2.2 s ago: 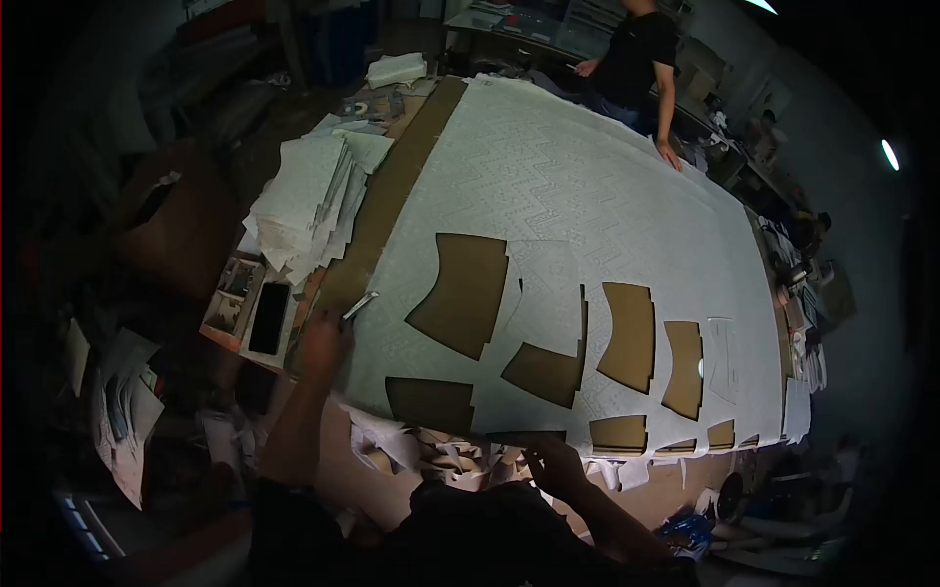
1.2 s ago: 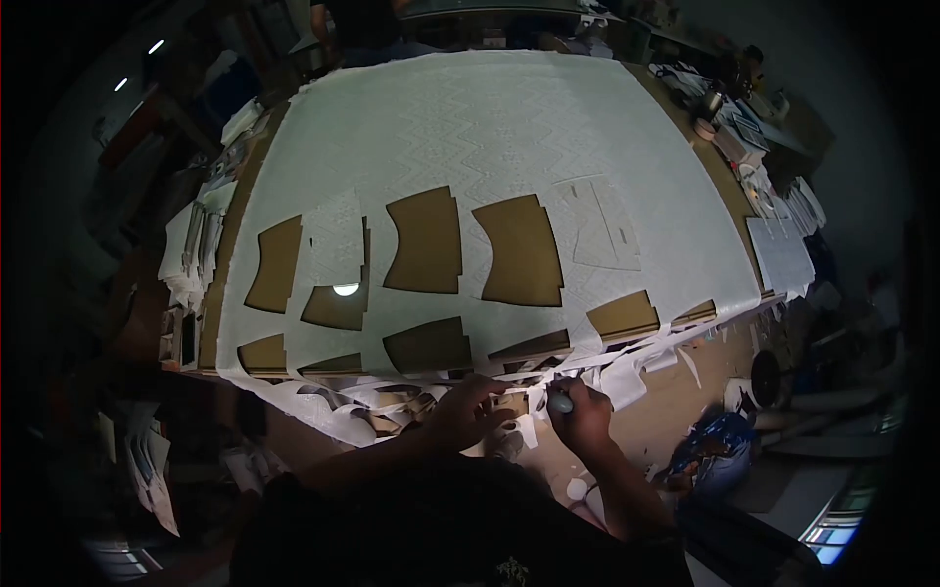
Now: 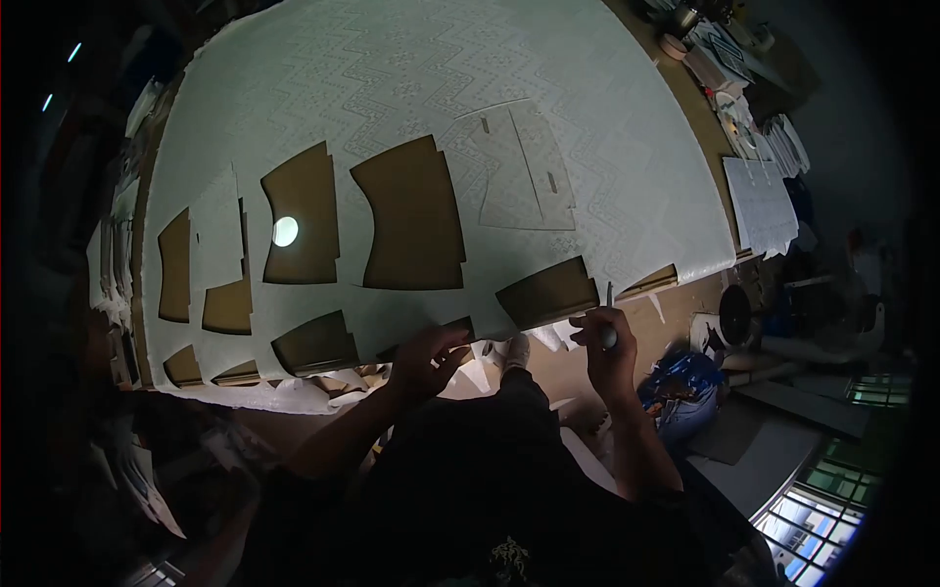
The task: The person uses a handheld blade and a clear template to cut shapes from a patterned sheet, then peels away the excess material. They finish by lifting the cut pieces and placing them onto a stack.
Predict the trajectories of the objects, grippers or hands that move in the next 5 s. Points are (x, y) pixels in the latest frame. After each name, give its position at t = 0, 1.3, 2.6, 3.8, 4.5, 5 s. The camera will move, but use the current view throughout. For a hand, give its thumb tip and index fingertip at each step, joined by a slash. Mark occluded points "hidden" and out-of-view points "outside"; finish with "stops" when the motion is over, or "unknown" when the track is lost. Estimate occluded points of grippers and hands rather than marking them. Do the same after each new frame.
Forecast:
metal cutting blade with grey rounded handle: (609, 314) (589, 201) (566, 171) (601, 244) (590, 235) (600, 222)
left hand: (461, 351)/(461, 333) (469, 191)/(450, 171) (506, 187)/(512, 149) (529, 206)/(539, 134) unknown
right hand: (585, 324)/(586, 318) (573, 225)/(572, 202) (546, 210)/(548, 179) (596, 250)/(602, 237) (586, 237)/(592, 232) (595, 227)/(601, 219)

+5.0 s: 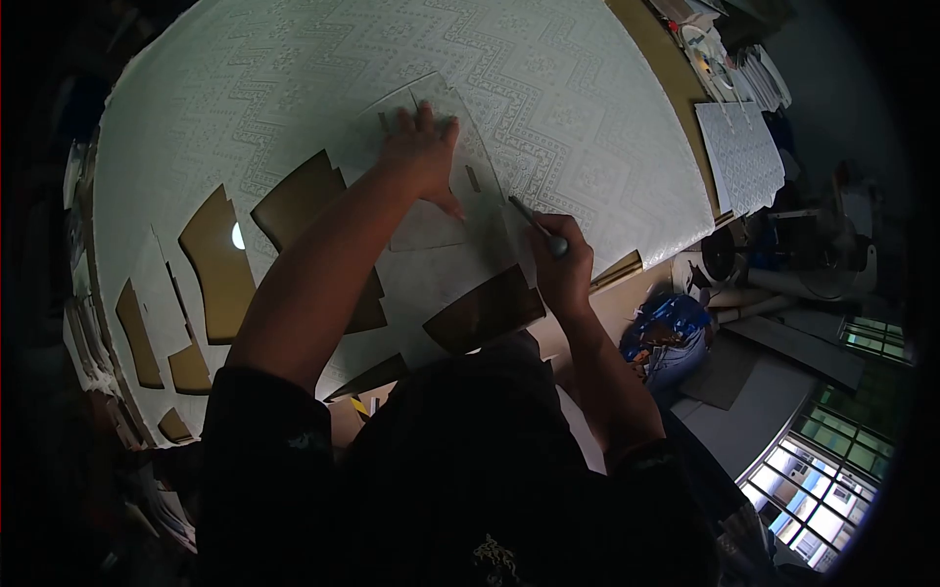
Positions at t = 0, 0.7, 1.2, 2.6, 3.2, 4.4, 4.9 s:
metal cutting blade with grey rounded handle: (536, 225) (540, 192) (538, 193) (525, 206) (477, 97) (473, 64) (474, 65)
right hand: (529, 232)/(536, 220) (546, 200)/(538, 192) (537, 202)/(532, 197) (519, 205)/(527, 202) (470, 98)/(480, 94) (476, 71)/(474, 66) (479, 73)/(474, 69)

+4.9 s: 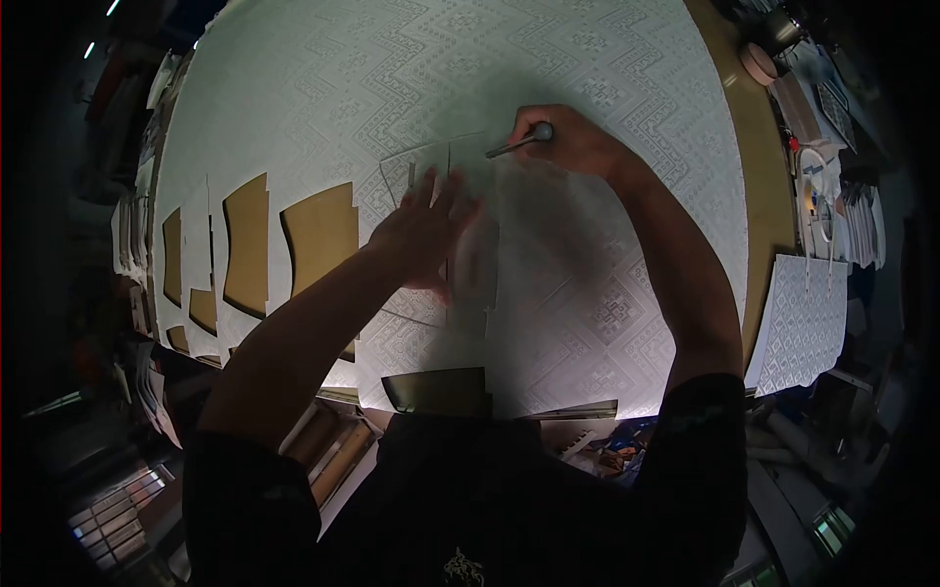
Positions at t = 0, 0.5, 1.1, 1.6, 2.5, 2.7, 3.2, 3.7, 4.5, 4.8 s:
metal cutting blade with grey rounded handle: (520, 142) (521, 158) (504, 161) (495, 143) (496, 108) (450, 114) (450, 118) (450, 118) (392, 140) (381, 134)
left hand: (441, 296)/(478, 199) (439, 297)/(469, 193) (441, 298)/(465, 194) (440, 298)/(467, 192) (455, 243)/(464, 189) (458, 235)/(466, 190) (439, 292)/(453, 188) (443, 281)/(451, 187) (462, 232)/(458, 195) (454, 236)/(450, 193)
right hand: (523, 153)/(518, 148) (516, 164)/(519, 158) (497, 157)/(507, 156) (486, 142)/(499, 137) (494, 122)/(493, 112) (455, 125)/(453, 116) (453, 129)/(448, 120) (452, 130)/(446, 121) (392, 151)/(390, 143) (385, 145)/(379, 140)

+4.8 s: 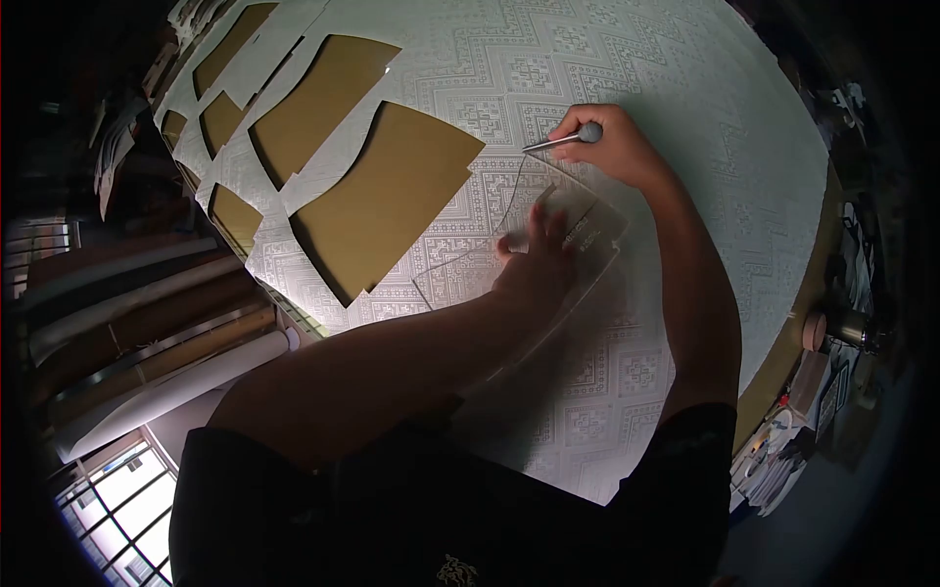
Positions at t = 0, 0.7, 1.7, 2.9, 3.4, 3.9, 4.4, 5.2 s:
metal cutting blade with grey rounded handle: (562, 141) (517, 131) (468, 179) (518, 346) (587, 471) (551, 449) (493, 389) (476, 400)
clear plastic template: (533, 264) (533, 264) (533, 264) (536, 264) (603, 386) (598, 405) stops
white patterned cut piece: hidden hidden hidden (512, 300) (512, 300) (506, 271) (319, 191) (324, 178)
left hand: (540, 284)/(564, 243) (550, 280)/(564, 250) (533, 284)/(550, 244) (435, 292)/(452, 258) (481, 303)/(472, 249) (461, 263)/(443, 227) (294, 181)/(304, 157) (297, 147)/(305, 146)
right hand: (557, 154)/(554, 143) (528, 150)/(516, 142) (459, 199)/(446, 180) (473, 356)/(497, 346) (542, 456)/(569, 456) (501, 449)/(527, 443) (449, 384)/(475, 373) (447, 382)/(467, 374)

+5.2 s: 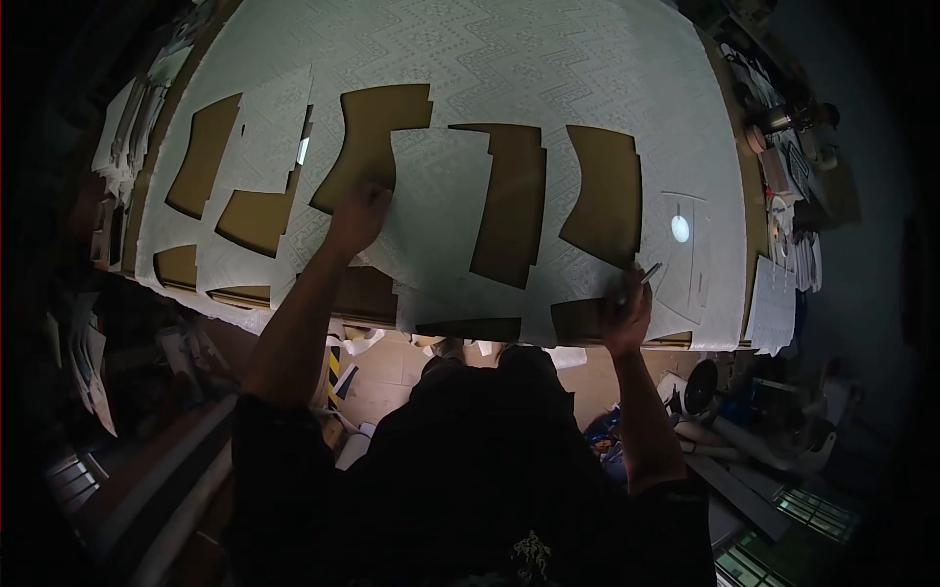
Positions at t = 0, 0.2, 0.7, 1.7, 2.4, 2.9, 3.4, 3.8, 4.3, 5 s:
metal cutting blade with grey rounded handle: (643, 280) (644, 279) (645, 280) (640, 280) (637, 280) (639, 280) (648, 282) (720, 287) (710, 267) hidden
white patterned cut piece: (433, 205) (434, 206) (433, 207) (438, 206) (430, 198) (274, 137) (262, 143) stops
left hand: (387, 192)/(382, 195) (384, 192)/(382, 193) (382, 196)/(378, 193) (408, 204)/(386, 209) (386, 185)/(372, 182) (250, 145)/(233, 140) (575, 215)/(575, 185) (658, 274)/(662, 244) (656, 270)/(654, 240) (129, 424)/(107, 436)
right hand: (614, 291)/(629, 268) (615, 291)/(628, 271) (617, 291)/(629, 270) (615, 291)/(620, 275) (615, 291)/(620, 272) (611, 296)/(628, 265) (621, 299)/(635, 279) (701, 308)/(709, 288) (696, 294)/(701, 276) (686, 273)/(684, 259)

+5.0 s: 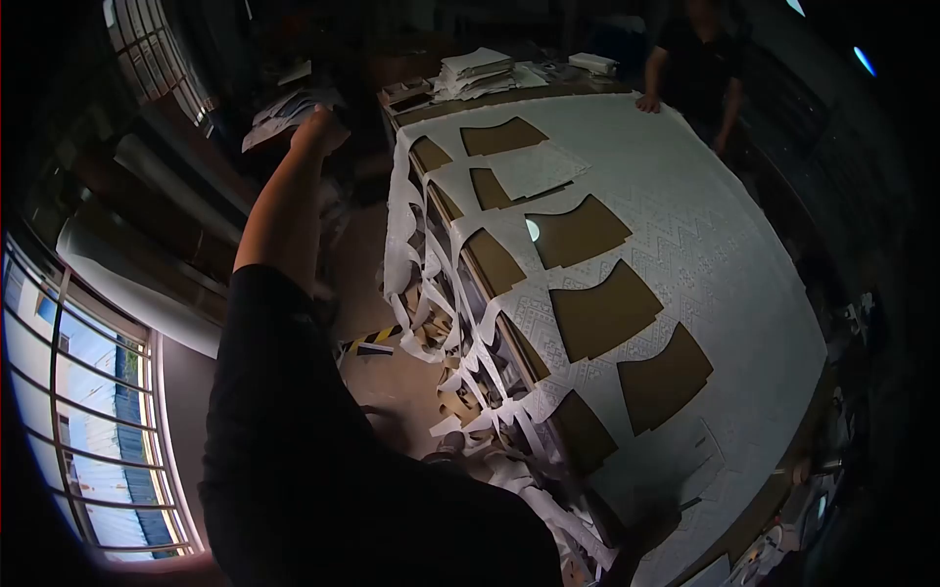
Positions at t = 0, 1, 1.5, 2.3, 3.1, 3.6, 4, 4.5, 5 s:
left hand: (347, 132)/(328, 115) (667, 466)/(695, 446) (675, 453)/(700, 437) (674, 457)/(699, 435) stops
right hand: (664, 502)/(671, 492) (643, 530)/(665, 527) (639, 535)/(658, 530) (639, 521)/(659, 519) (644, 519)/(663, 520) stops

